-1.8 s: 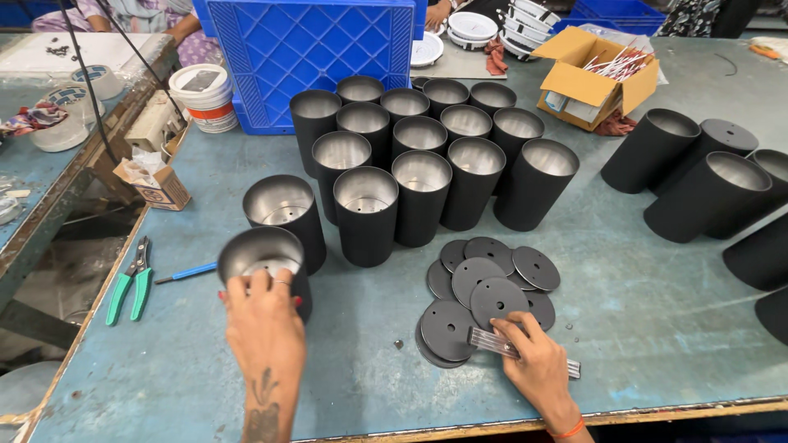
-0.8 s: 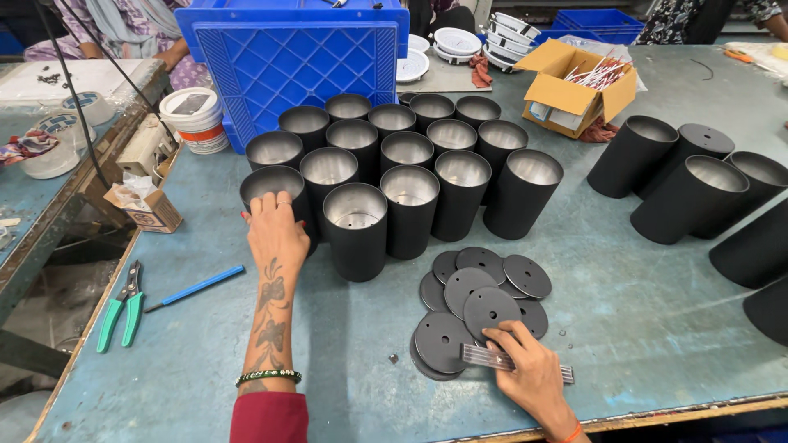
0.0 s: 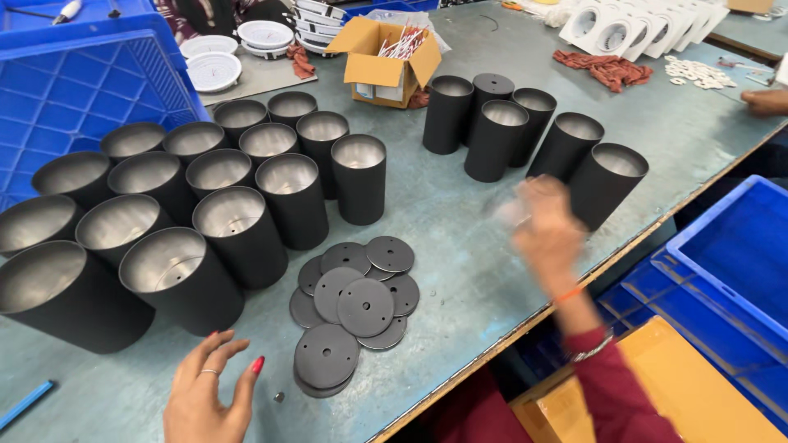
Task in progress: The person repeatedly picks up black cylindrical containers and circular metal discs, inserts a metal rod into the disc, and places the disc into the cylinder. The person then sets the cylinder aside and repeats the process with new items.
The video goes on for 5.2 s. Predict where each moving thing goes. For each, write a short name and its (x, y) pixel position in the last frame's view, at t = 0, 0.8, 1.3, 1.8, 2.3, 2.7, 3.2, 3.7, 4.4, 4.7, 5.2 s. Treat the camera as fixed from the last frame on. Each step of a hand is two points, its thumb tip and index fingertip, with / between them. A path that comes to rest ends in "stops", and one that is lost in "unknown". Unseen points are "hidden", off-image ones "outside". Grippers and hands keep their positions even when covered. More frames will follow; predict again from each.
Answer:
black metal cylinder: (606, 185) (381, 260) (169, 394) (201, 393) (244, 379) (240, 385) (229, 399) (223, 399) (229, 397) (241, 399) (248, 415)
clear bar tool with metal pins: (517, 214) (455, 248) (275, 318) (360, 313) (389, 322) (338, 352) (328, 354) (323, 352) (309, 342) (293, 358) (324, 418)
left hand: (255, 370)/(244, 346) (232, 367)/(192, 340) (250, 382)/(218, 370) (169, 362)/(159, 374) (181, 359)/(197, 356) (176, 368)/(191, 361) (168, 373)/(187, 367) (163, 376)/(181, 370) (153, 381)/(184, 375) (163, 373)/(194, 382) (183, 364)/(208, 383)
right hand: (516, 211)/(522, 191) (422, 257)/(424, 244) (261, 337)/(252, 306) (373, 325)/(368, 300) (378, 315)/(372, 285) (334, 344)/(320, 318) (323, 353)/(314, 323) (314, 357)/(313, 329) (313, 362)/(307, 317) (303, 385)/(302, 338) (336, 414)/outside

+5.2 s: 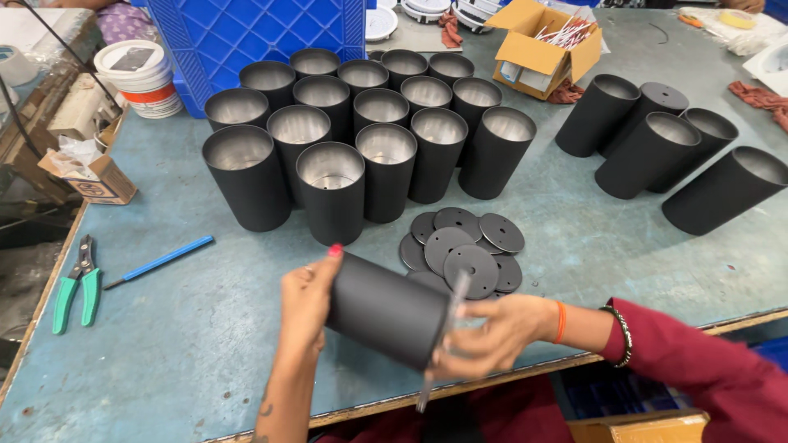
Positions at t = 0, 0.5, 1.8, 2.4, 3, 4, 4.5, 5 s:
black metal cylinder: (384, 310) (367, 279) (361, 275) (361, 274) (366, 280) (358, 274) (364, 272) (353, 265)
clear bar tool with metal pins: (443, 340) (436, 276) (427, 284) (433, 276) (439, 282) (438, 292) (445, 275) (445, 272)
left hand: (335, 253)/(346, 276) (300, 250)/(322, 266) (288, 247)/(313, 277) (291, 255)/(314, 262) (298, 255)/(323, 268) (287, 254)/(310, 268) (293, 256)/(318, 267) (281, 251)/(308, 262)
right hand: (452, 342)/(427, 369) (436, 287)/(430, 254) (427, 289)/(420, 250) (440, 282)/(436, 255) (448, 288)/(443, 286) (443, 297)/(437, 283) (455, 281)/(438, 265) (457, 282)/(426, 261)

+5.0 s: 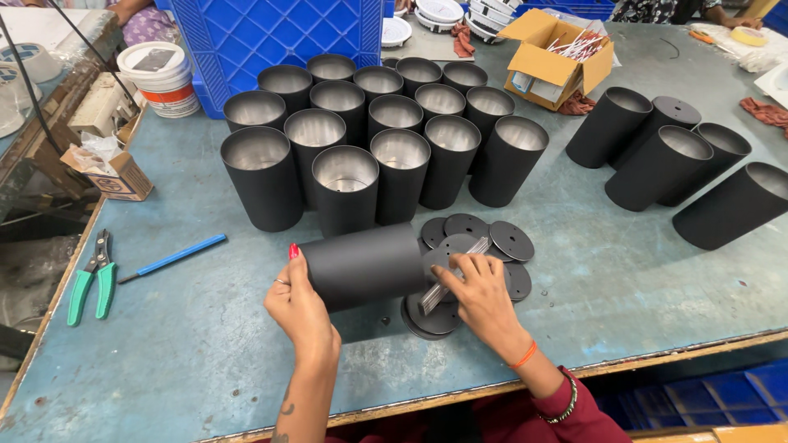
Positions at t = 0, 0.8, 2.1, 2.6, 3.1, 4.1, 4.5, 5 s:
black metal cylinder: (362, 267) (279, 261) (288, 229) (280, 229) stops
black metal cylinder: (733, 206) (733, 206) (733, 206) (739, 201) (722, 217) (467, 265) (356, 272) (361, 285)
clear bar tool with metal pins: (453, 276) (543, 274) (607, 282) (751, 188) (729, 208) (526, 301) (439, 278) (507, 272)
left hand: (292, 252)/(318, 264) (319, 242)/(302, 249) (330, 241)/(312, 204) (321, 242)/(313, 216) (343, 248)/(345, 239) (346, 255)/(344, 240) (372, 283)/(371, 269) (415, 276)/(395, 299)
right hand: (465, 286)/(434, 265) (547, 284)/(549, 251) (588, 281)/(601, 272) (752, 198)/(768, 162) (720, 216)/(731, 218) (536, 298)/(520, 283) (422, 292)/(407, 276) (510, 294)/(511, 259)

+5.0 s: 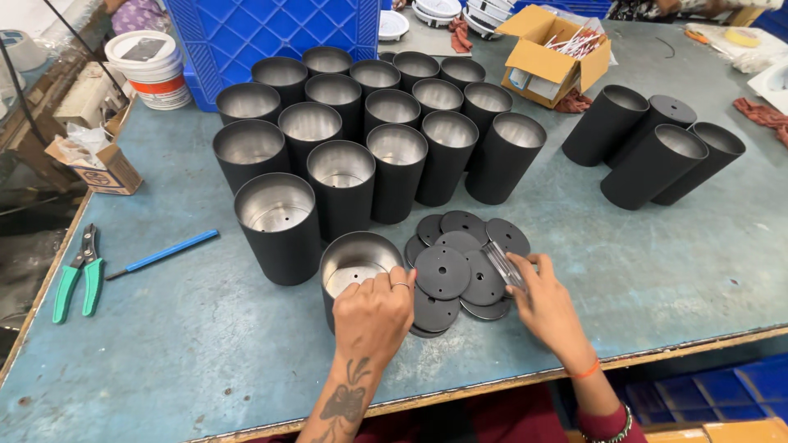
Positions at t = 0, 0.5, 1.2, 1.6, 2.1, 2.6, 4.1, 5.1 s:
black metal cylinder: (362, 278) (370, 289) (380, 284) (375, 286) (378, 288) (376, 288) (388, 299) (379, 283)
clear bar tool with metal pins: (505, 267) (510, 265) (497, 272) (474, 278) (458, 287) (458, 285) (444, 310) (436, 258)
left hand: (416, 270)/(395, 293) (304, 241)/(315, 263) (309, 243)/(317, 264) (305, 244)/(315, 265) (310, 245)/(322, 262) (309, 244)/(318, 270) (314, 239)/(328, 273) (315, 245)/(340, 260)
right hand: (507, 288)/(509, 254) (526, 291)/(524, 269) (467, 301)/(470, 263) (457, 307)/(461, 271) (446, 313)/(451, 277) (448, 309)/(450, 276) (436, 327)/(447, 285) (438, 279)/(439, 238)

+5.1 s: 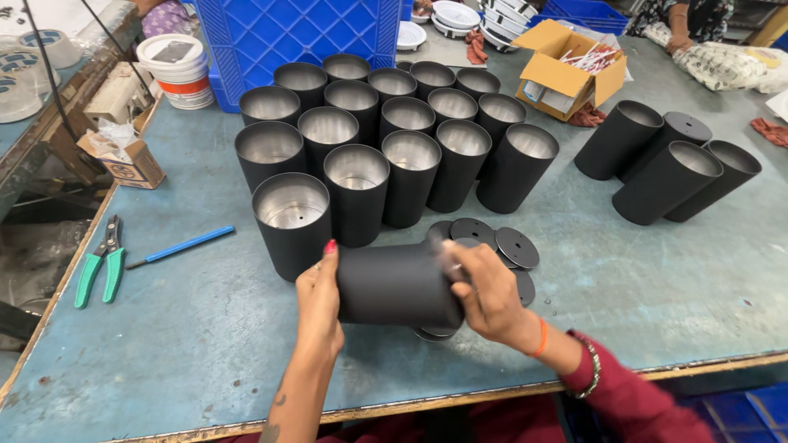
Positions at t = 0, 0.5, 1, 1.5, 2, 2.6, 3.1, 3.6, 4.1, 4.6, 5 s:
black metal cylinder: (394, 285) (408, 282) (397, 274) (403, 283) (393, 280) (337, 324) (343, 315) (348, 309) (333, 294) (343, 319) (344, 308)
clear bar tool with metal pins: (451, 263) (459, 286) (472, 277) (455, 285) (456, 282) (518, 302) (513, 302) (506, 305) stops
left hand: (333, 246)/(356, 263) (386, 253)/(379, 266) (325, 243)/(349, 278) (362, 247)/(367, 274) (343, 243)/(358, 270) (284, 295)/(291, 315) (295, 288)/(301, 310) (327, 303)/(324, 311) (344, 314)/(338, 311) (342, 333)/(337, 324) (315, 315)/(314, 311)
right hand: (452, 284)/(454, 244) (454, 270)/(439, 262) (472, 265)/(466, 237) (459, 266)/(439, 256) (461, 262)/(443, 249) (526, 290)/(520, 264) (520, 289)/(514, 265) (511, 290)/(509, 267) stops

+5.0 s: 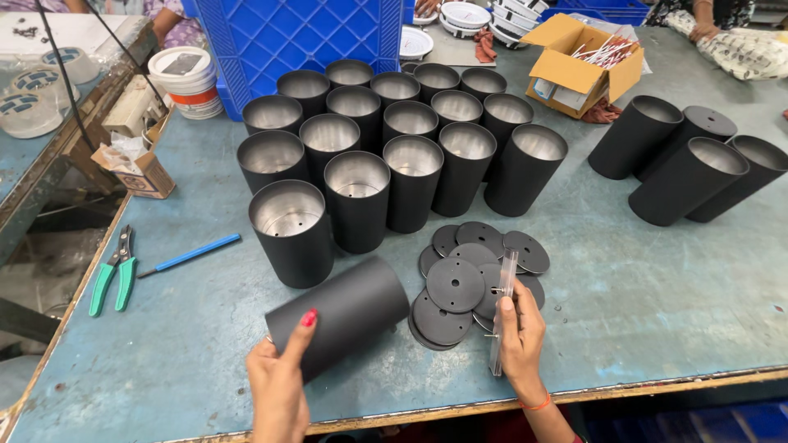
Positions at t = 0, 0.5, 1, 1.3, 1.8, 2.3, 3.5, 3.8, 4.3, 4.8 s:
black metal cylinder: (337, 316) (339, 308) (348, 308) (352, 273) (340, 291) (345, 301) (361, 303) (360, 301) (364, 301) (415, 307)
clear bar tool with metal pins: (504, 313) (501, 311) (498, 311) (497, 311) (495, 312) (492, 311) (453, 288) (445, 316) (443, 309) (470, 326)
left hand: (308, 323)/(308, 319) (312, 309)/(313, 301) (327, 304)/(326, 304) (350, 307)/(336, 311) (344, 316)/(334, 314) (326, 308)/(327, 303) (307, 274)/(317, 282) (306, 271)/(317, 280) (313, 273)/(321, 278) (404, 309)/(390, 305)
right hand: (505, 298)/(504, 274) (503, 298)/(503, 273) (500, 297)/(500, 272) (498, 300)/(496, 276) (492, 298)/(494, 275) (490, 298)/(491, 274) (446, 306)/(450, 285) (449, 319)/(440, 298) (454, 322)/(444, 296) (474, 294)/(453, 292)

